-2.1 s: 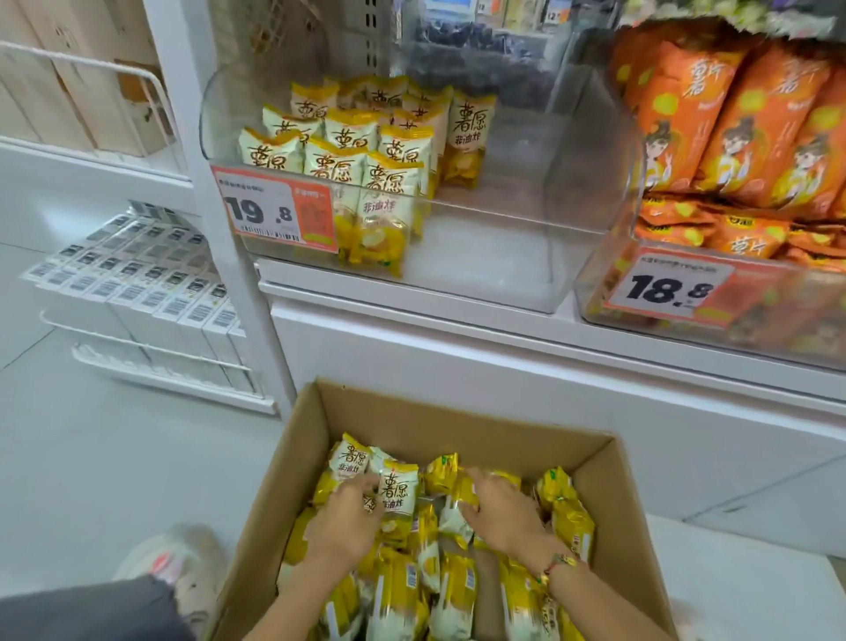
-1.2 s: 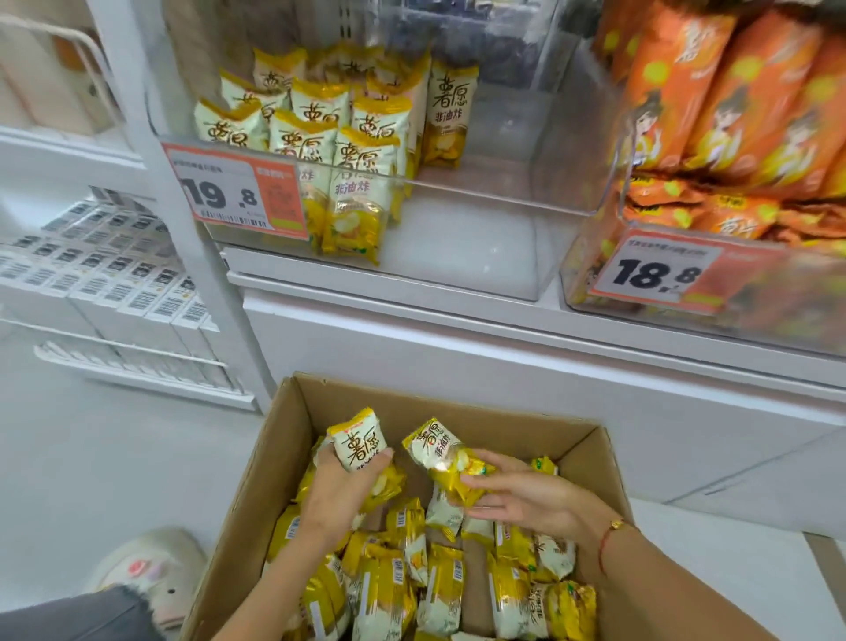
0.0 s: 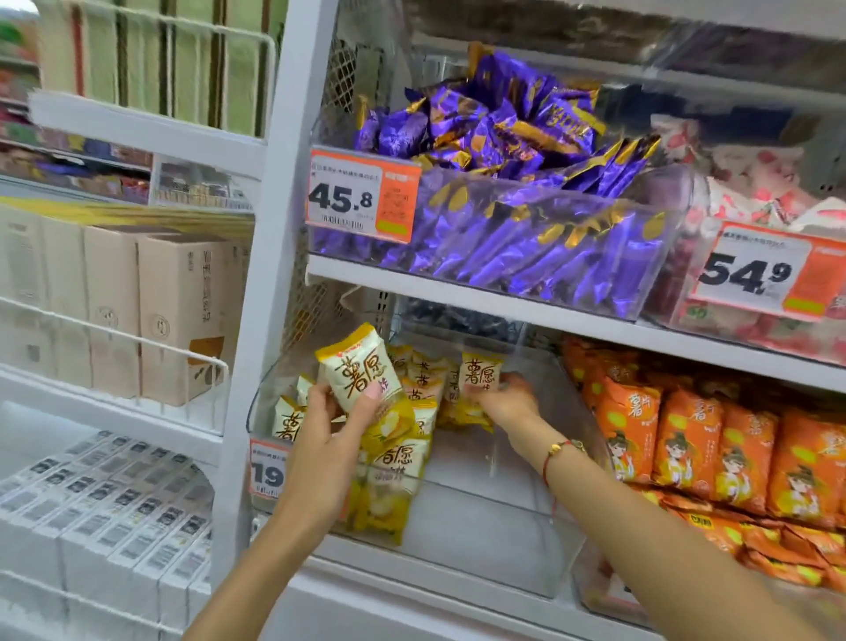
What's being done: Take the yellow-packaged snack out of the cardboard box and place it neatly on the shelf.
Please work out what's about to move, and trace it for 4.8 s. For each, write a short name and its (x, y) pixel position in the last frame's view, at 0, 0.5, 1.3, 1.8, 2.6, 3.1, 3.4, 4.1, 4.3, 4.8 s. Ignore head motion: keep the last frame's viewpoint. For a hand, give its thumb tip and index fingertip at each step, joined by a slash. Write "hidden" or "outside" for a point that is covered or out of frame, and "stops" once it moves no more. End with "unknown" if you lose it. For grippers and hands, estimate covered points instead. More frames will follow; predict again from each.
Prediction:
yellow and white snack packet: (366, 383) (361, 381) (411, 411) (474, 419) (455, 423) (451, 409) stops
yellow and white snack packet: (476, 386) (457, 401) (460, 386) (462, 377) stops
left hand: (381, 390)/(368, 371) (364, 388)/(366, 379) (411, 418)/(399, 378) (383, 501)/(380, 458) (383, 488)/(381, 461) (408, 550)/(412, 546) outside outside outside outside
right hand: (459, 383)/(479, 382) (449, 408)/(467, 411) (409, 404)/(398, 392) (465, 408)/(473, 414) (442, 424)/(464, 416) outside outside outside outside outside

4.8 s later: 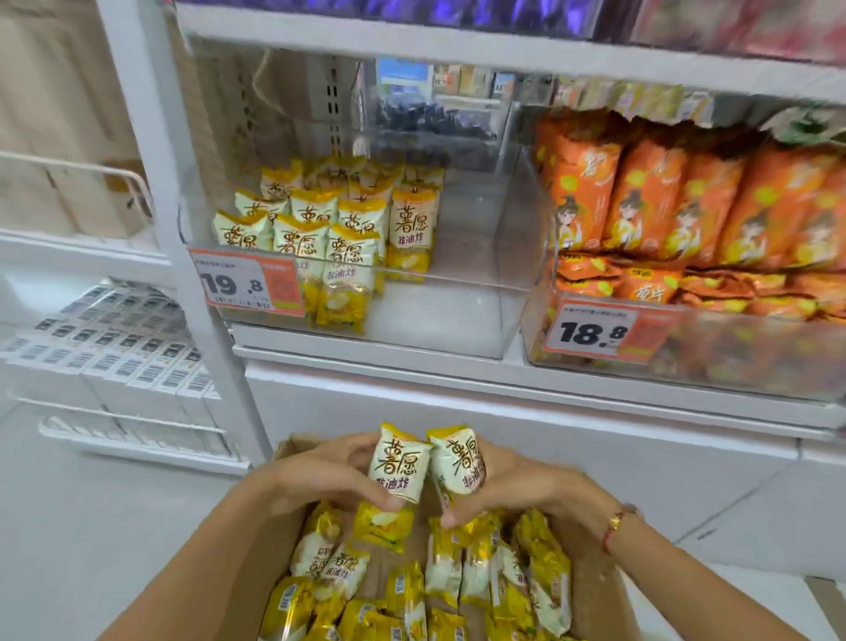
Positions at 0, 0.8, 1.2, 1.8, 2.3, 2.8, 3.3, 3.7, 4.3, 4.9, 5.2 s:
yellow and white snack packet: (394, 482) (232, 245) (207, 245) (395, 168) (393, 273) (395, 288) stops
yellow and white snack packet: (457, 469) (424, 201) (401, 245) (403, 227) stops
left hand: (400, 510)/(417, 455) (296, 265)/(259, 228) (256, 259)/(239, 222) (382, 264)/(348, 209) (357, 298)/(343, 254) (360, 297)/(346, 256) (363, 297)/(347, 258) (362, 294)/(347, 256) (352, 344)/(355, 308) (399, 637)/(369, 578) (404, 638)/(364, 578)
right hand: (450, 526)/(427, 477) (400, 188)/(448, 167) (365, 240)/(417, 226) (392, 166)/(414, 127) (384, 260)/(397, 235) (376, 206)/(400, 184) (358, 242)/(389, 207) (377, 200)/(399, 190) (389, 370)/(383, 360) (402, 613)/(405, 610) (414, 588)/(414, 558)

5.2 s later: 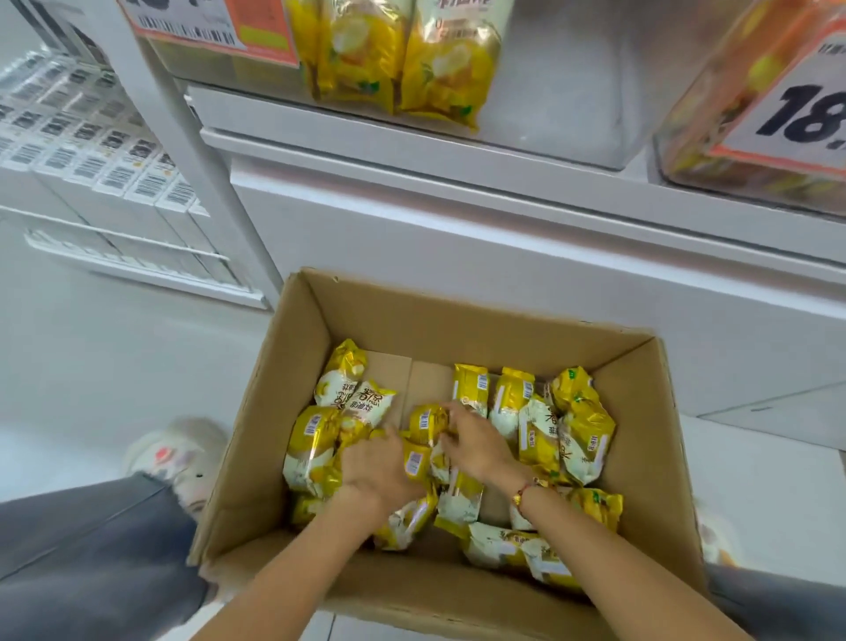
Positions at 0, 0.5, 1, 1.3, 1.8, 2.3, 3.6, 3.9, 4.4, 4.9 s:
yellow and white snack packet: (379, 449) (386, 368) (387, 291) (356, 90) outside outside outside stops
yellow and white snack packet: (428, 434) (430, 430) (518, 319) (653, 65) hidden outside outside outside outside outside
left hand: (429, 475)/(390, 420) (370, 359)/(401, 345) (370, 219)/(416, 242) outside outside outside unknown
right hand: (440, 432)/(440, 405) (422, 450)/(447, 392) (502, 312)/(452, 303) (585, 3)/(486, 85) unknown

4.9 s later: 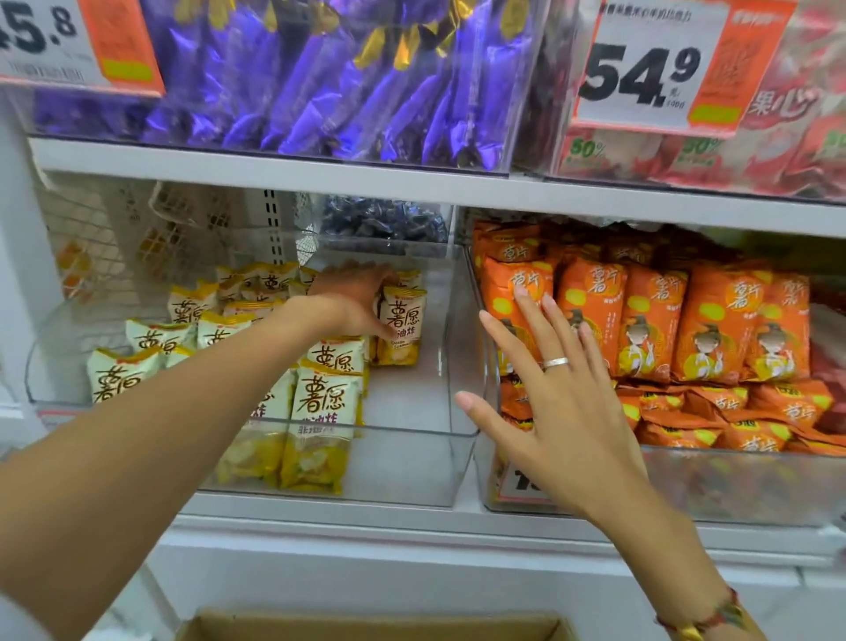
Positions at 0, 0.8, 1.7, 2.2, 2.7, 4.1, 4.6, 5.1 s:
yellow and white snack packet: hidden hidden outside outside outside (323, 300) (395, 341) (391, 356)
yellow and white snack packet: hidden hidden outside outside (396, 616) (558, 374) (566, 364) (567, 360)
left hand: (401, 332)/(394, 271) (348, 422)/(348, 385) outside outside outside/(328, 612) (350, 318)/(338, 299) (408, 364)/(390, 303) (391, 367)/(385, 300)
right hand: (467, 391)/(483, 310) (454, 484)/(460, 486) outside outside outside/(363, 619) (522, 425)/(573, 330) (537, 400)/(565, 355) (557, 397)/(583, 335)

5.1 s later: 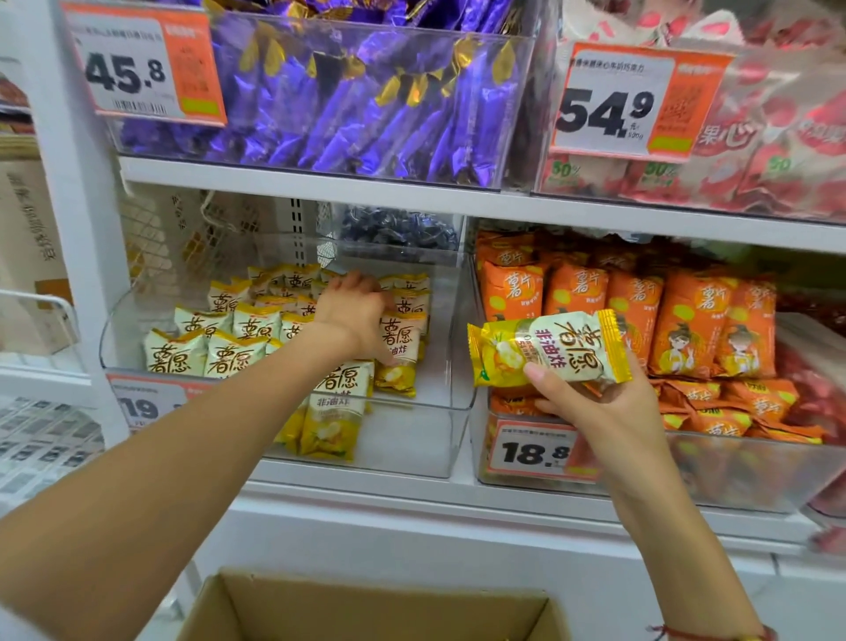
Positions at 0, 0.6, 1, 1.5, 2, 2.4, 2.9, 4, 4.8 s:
yellow and white snack packet: (399, 350) (398, 365) (397, 381) hidden hidden hidden hidden hidden hidden
yellow and white snack packet: (549, 349) (410, 356) (408, 325) (402, 365) (400, 359) (401, 345) stops
yellow and white snack packet: outside outside outside outside outside outside outside (327, 604) (246, 428)
yellow and white snack packet: outside outside outside outside outside outside outside (398, 632) (409, 333)
left hand: (399, 359)/(396, 300) (432, 366)/(456, 274) (433, 327)/(422, 281) (414, 382)/(411, 316) (398, 383)/(402, 309) (341, 471)/(346, 445) outside (354, 617)/(310, 570) (277, 421)/(250, 401)
right hand: (533, 374)/(564, 328) (423, 393)/(446, 327) (439, 432)/(451, 357) (444, 428)/(451, 368) (446, 427)/(450, 368) (421, 528)/(422, 524) outside (362, 639)/(361, 607) (376, 361)/(420, 300)

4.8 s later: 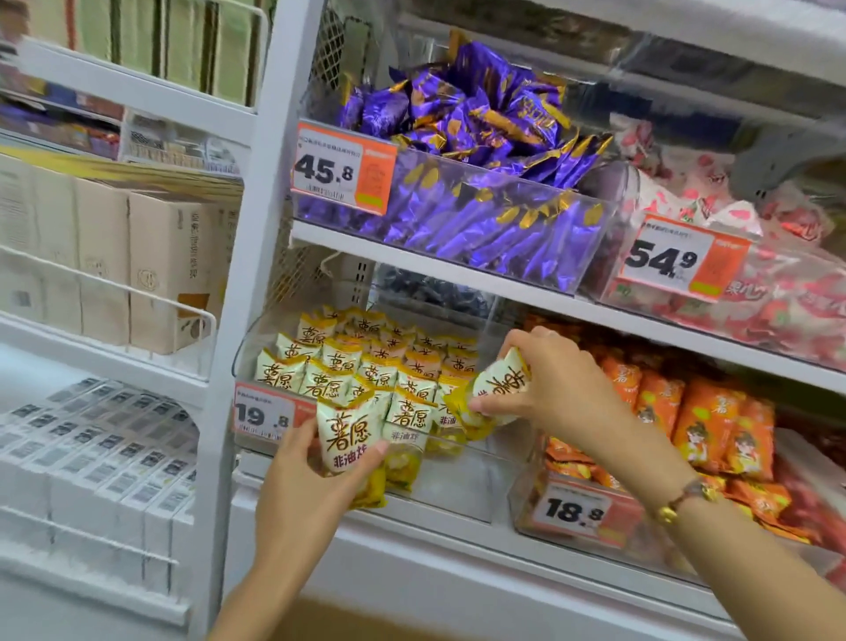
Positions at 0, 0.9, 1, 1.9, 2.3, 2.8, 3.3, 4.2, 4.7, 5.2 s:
yellow and white snack packet: (350, 447) (359, 448) (356, 447) (381, 385) (490, 342) (494, 371) (486, 393) stops
yellow and white snack packet: (492, 393) (443, 448) stops
left hand: (386, 445)/(354, 425) (394, 447)/(359, 426) (392, 446)/(357, 426) (416, 391)/(373, 352) (497, 346)/(480, 327) (500, 392)/(489, 340) (495, 386)/(489, 359) outside outside outside
right hand: (466, 410)/(503, 368) (439, 406)/(442, 402) (439, 383)/(442, 362) (510, 410)/(521, 371) (525, 420)/(541, 376) (525, 422)/(539, 379) (524, 422)/(539, 378) outside outside outside/(412, 619)

